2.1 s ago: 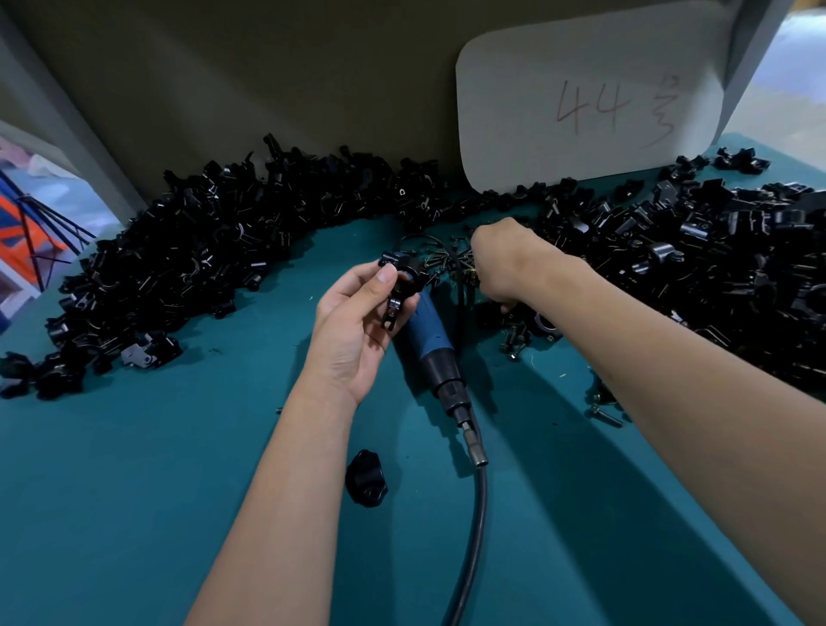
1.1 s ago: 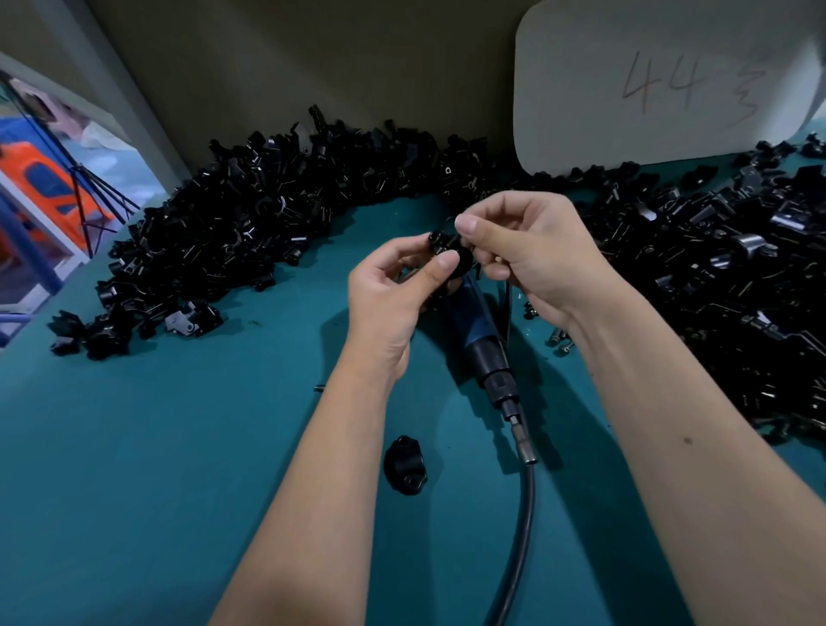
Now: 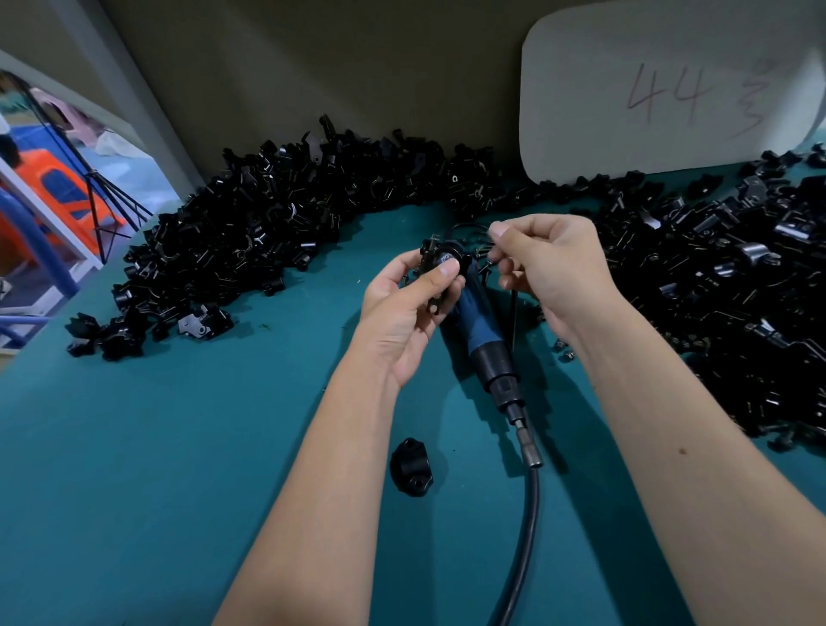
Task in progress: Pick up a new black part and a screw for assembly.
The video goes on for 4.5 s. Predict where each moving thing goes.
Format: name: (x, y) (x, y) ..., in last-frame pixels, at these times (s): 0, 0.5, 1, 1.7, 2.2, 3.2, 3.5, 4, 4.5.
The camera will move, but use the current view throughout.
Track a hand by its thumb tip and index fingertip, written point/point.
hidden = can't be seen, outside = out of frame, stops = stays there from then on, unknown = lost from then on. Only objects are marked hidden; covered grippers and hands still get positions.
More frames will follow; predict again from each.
left hand: (455, 268)/(440, 254) (458, 266)/(447, 258) (461, 268)/(458, 263) (454, 267)/(452, 262) (446, 265)/(445, 264) (448, 262)/(446, 262) (462, 274)/(446, 267) (449, 264)/(439, 251) (446, 268)/(441, 245)
right hand: (494, 229)/(490, 241) (470, 233)/(468, 248) (463, 227)/(486, 247) (450, 228)/(481, 247) (449, 229)/(449, 242) (458, 235)/(453, 238) (459, 227)/(456, 228) (454, 240)/(447, 234) (456, 239)/(440, 232)

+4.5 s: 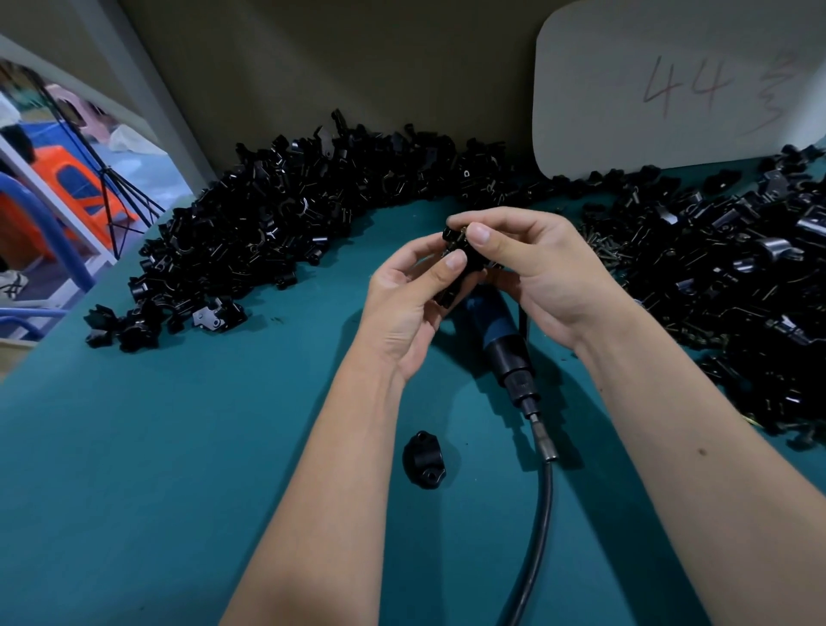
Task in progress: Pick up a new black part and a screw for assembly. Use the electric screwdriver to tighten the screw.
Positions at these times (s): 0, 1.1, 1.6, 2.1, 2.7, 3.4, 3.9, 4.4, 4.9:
blue electric screwdriver: (501, 338) (501, 338) (501, 338) (501, 338) (501, 338) (548, 248) (685, 190) (682, 189) (673, 193)
black ring clamp assembly: (462, 256) (464, 257) (448, 252) (446, 251) (423, 258) (421, 280) (455, 292) (463, 297) (463, 298)
left hand: (461, 262)/(455, 239) (466, 266)/(458, 250) (443, 251)/(441, 244) (434, 243)/(442, 238) (416, 243)/(413, 266) (408, 249)/(411, 271) (462, 276)/(448, 291) (473, 289)/(455, 305) (474, 289)/(462, 302)
right hand: (471, 233)/(455, 225) (467, 235)/(462, 234) (479, 232)/(465, 227) (453, 263)/(472, 237) (428, 270)/(452, 247) (525, 195)/(526, 227) (670, 121)/(662, 162) (663, 141)/(674, 168) (655, 149)/(668, 174)

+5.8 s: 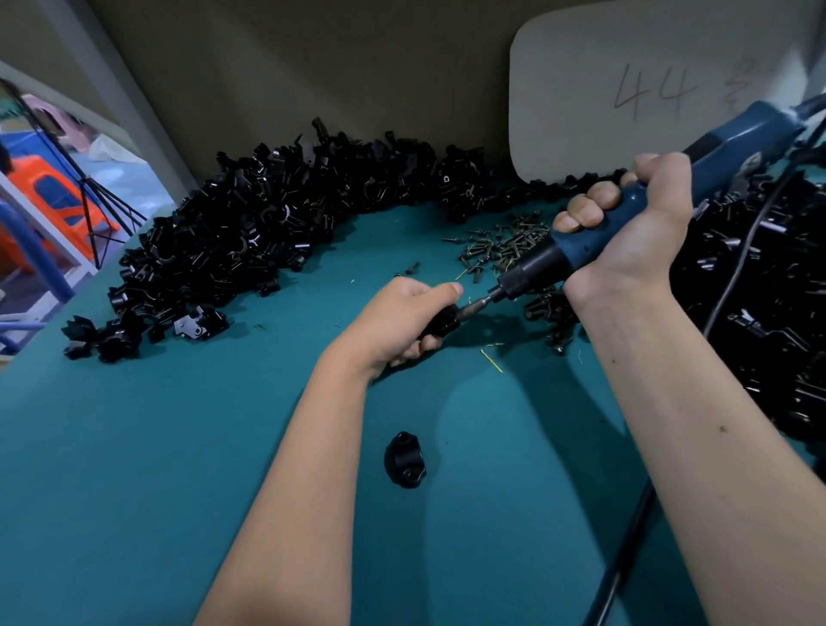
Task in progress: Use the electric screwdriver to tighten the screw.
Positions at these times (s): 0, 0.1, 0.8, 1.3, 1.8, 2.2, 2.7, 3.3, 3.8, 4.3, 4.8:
blue electric screwdriver: (641, 207) (638, 203) (641, 208) (636, 207) (637, 206) (643, 204) (639, 202) (629, 205) (629, 203) (628, 200) (619, 197)
black ring clamp assembly: (441, 323) (444, 315) (438, 297) (422, 287) (427, 295) (433, 297) (435, 301) stops
left hand: (460, 284)/(444, 315) (456, 286)/(436, 309) (449, 287)/(425, 306) (436, 279)/(418, 302) (462, 298)/(422, 302) (490, 300)/(428, 301) (465, 304)/(447, 320) (459, 308)/(435, 325) (460, 307)/(441, 319) (460, 306)/(437, 316) (457, 305)/(433, 318)
right hand: (616, 167)/(627, 194) (616, 162)/(629, 188) (616, 172)/(632, 197) (636, 152)/(636, 184) (636, 143)/(633, 178) (639, 152)/(640, 186) (632, 152)/(634, 183) (620, 157)/(625, 188) (619, 158)/(623, 189) (614, 155)/(623, 181) (604, 157)/(615, 183)

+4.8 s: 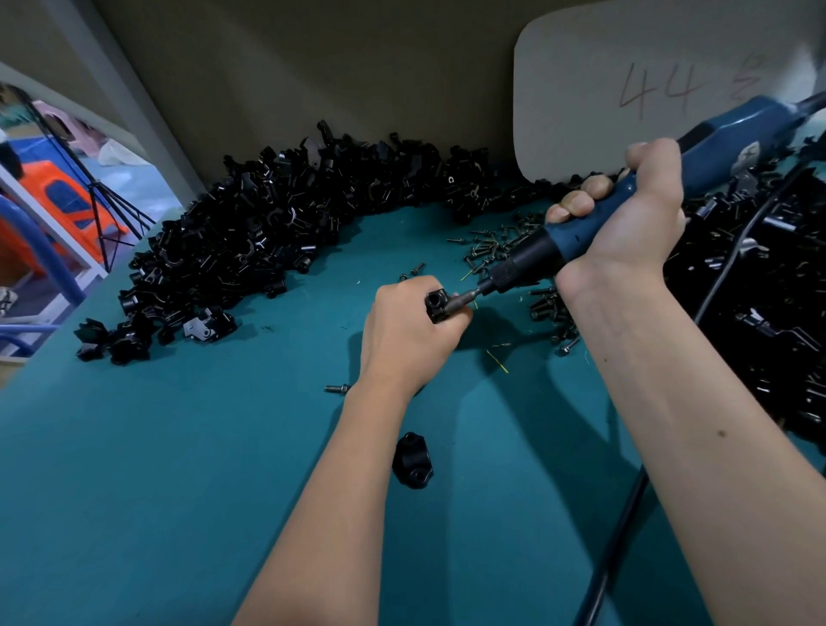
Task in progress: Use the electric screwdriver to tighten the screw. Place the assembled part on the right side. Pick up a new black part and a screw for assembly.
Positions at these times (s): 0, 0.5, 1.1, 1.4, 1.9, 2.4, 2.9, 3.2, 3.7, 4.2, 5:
blue electric screwdriver: (625, 198) (619, 195) (625, 158) (620, 149) (476, 298) (478, 335) stops
black ring clamp assembly: (438, 305) (425, 300) (428, 298) (414, 292) (363, 292) (402, 285) (649, 188) (778, 186) hidden hidden hidden
left hand: (463, 306)/(439, 319) (446, 287)/(426, 312) (465, 305)/(440, 328) (460, 310)/(455, 327) (333, 236)/(372, 290) (385, 246)/(437, 271) (647, 188)/(642, 185) (779, 198)/(749, 219) (379, 247)/(378, 245) (267, 280)/(225, 267) (400, 234)/(404, 195)
right hand: (610, 157)/(621, 182) (603, 153)/(610, 174) (613, 96)/(614, 133) (629, 58)/(623, 107) (441, 270)/(469, 261) (407, 242)/(410, 247) (664, 146)/(693, 165) (762, 194)/(785, 184) (399, 207)/(391, 200) (291, 298)/(248, 258) (401, 200)/(404, 211)

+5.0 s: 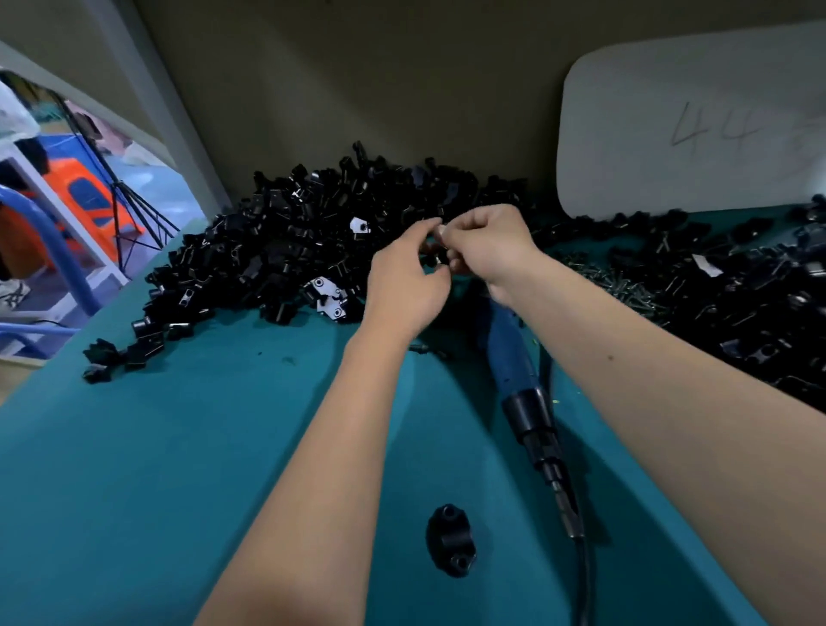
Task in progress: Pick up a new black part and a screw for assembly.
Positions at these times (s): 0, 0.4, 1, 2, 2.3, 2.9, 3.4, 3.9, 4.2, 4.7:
black clamp body: (434, 252) (480, 232) (499, 282) (490, 308) (507, 315) (548, 321) (494, 313) (486, 314) (503, 321) (540, 318)
black clamp cap: hidden hidden (619, 224) (539, 290) (531, 293) (564, 299) (514, 295) (507, 294) (524, 302) (552, 303)
left hand: (439, 269)/(445, 228) (484, 229)/(481, 246) (487, 259)/(495, 258) (493, 335)/(493, 290) (533, 333)/(512, 297) (568, 308)/(560, 294) (499, 289)/(499, 289) (489, 287)/(489, 291) (511, 297)/(506, 294) (550, 330)/(538, 306)
right hand: (442, 232)/(444, 244) (602, 250)/(595, 236) (635, 246)/(615, 219) (531, 314)/(536, 270) (528, 324)/(530, 277) (588, 323)/(570, 290) (622, 407)/(581, 390) (609, 398)/(591, 390) (585, 306)/(596, 315) (589, 306)/(587, 284)

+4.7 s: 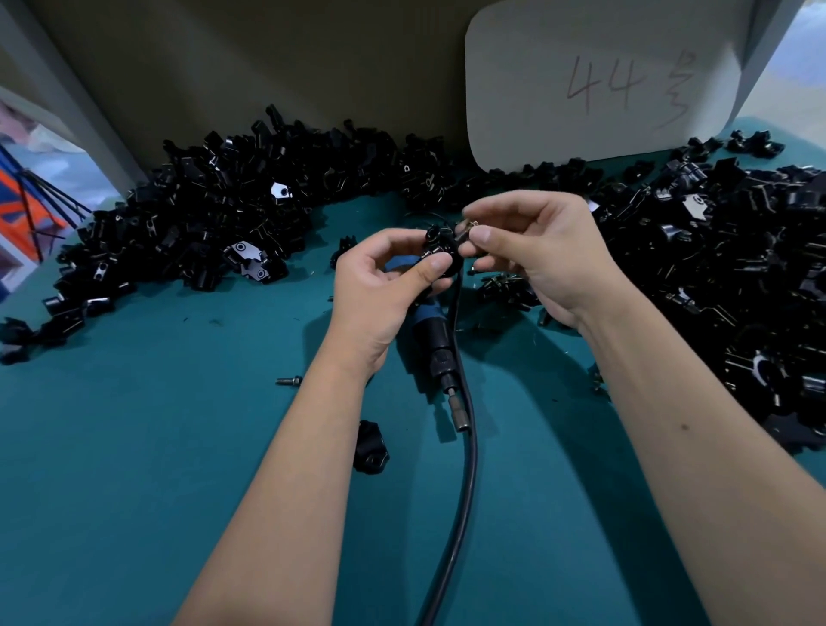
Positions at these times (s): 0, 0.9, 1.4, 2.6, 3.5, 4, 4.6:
black clamp body: (435, 254) (408, 258) (444, 255) (396, 256) (386, 252) (400, 252) (413, 254)
black clamp cap: (444, 239) (418, 241) (448, 238) (406, 235) (399, 238) (411, 241) (425, 242)
small metal screw: (466, 230) (463, 230) (462, 230) (391, 214) (378, 223) (399, 226) (412, 227)
left hand: (444, 264)/(432, 243) (413, 249)/(403, 238) (457, 255)/(441, 241) (395, 233)/(394, 236) (408, 253)/(392, 243) (424, 263)/(407, 248) (429, 265)/(421, 248)
right hand: (473, 238)/(469, 218) (478, 329)/(474, 313) (466, 224)/(466, 219) (499, 287)/(492, 285) (504, 285)/(501, 289) (467, 232)/(463, 232) (453, 239)/(451, 227)

